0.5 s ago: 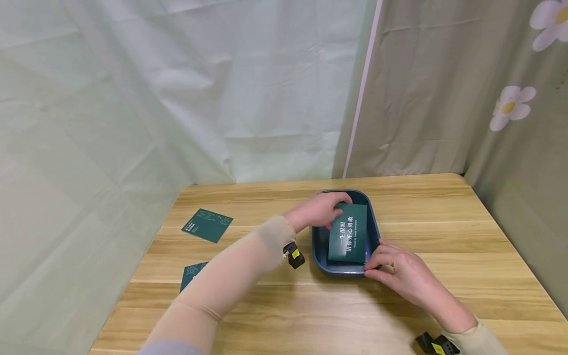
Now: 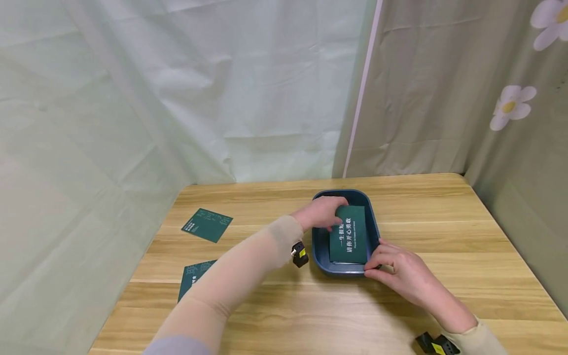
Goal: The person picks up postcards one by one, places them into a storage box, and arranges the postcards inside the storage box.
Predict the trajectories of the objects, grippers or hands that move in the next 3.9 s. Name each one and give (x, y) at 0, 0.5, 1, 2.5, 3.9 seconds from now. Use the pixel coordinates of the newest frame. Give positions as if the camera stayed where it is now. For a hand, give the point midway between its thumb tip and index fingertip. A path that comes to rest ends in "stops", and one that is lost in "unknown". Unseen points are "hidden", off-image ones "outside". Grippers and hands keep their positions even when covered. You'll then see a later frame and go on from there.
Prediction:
left hand: (337, 215) (336, 217) (336, 220) (348, 239) (348, 228)

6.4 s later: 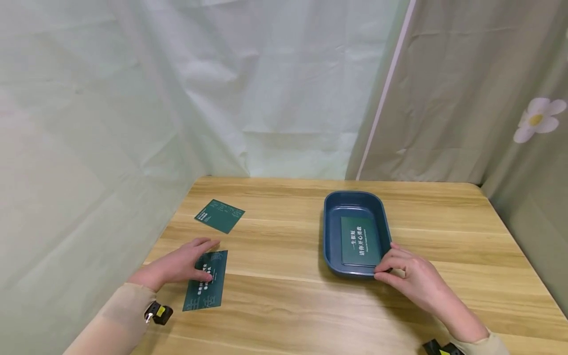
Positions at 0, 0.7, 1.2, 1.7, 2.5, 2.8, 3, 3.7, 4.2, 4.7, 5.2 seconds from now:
green postcard with white text: (206, 280) (207, 279) (206, 279) (206, 279) (207, 279) (206, 279) (207, 279) (207, 278) (205, 276) (214, 271) (231, 260)
left hand: (207, 262) (206, 262) (204, 265) (204, 266) (202, 266) (201, 266) (202, 265) (201, 261) (202, 250) (215, 245) (230, 235)

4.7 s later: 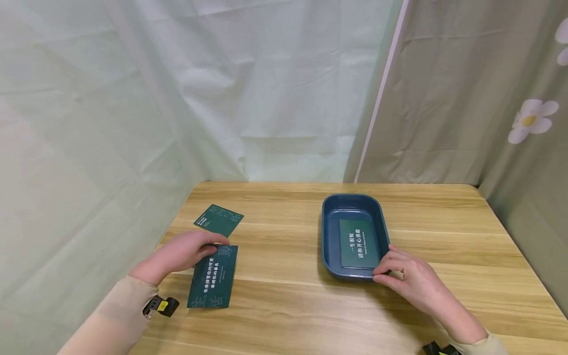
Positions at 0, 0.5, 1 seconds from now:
green postcard with white text: (213, 275) (230, 264) (254, 249)
left hand: (214, 249) (229, 239) (250, 225)

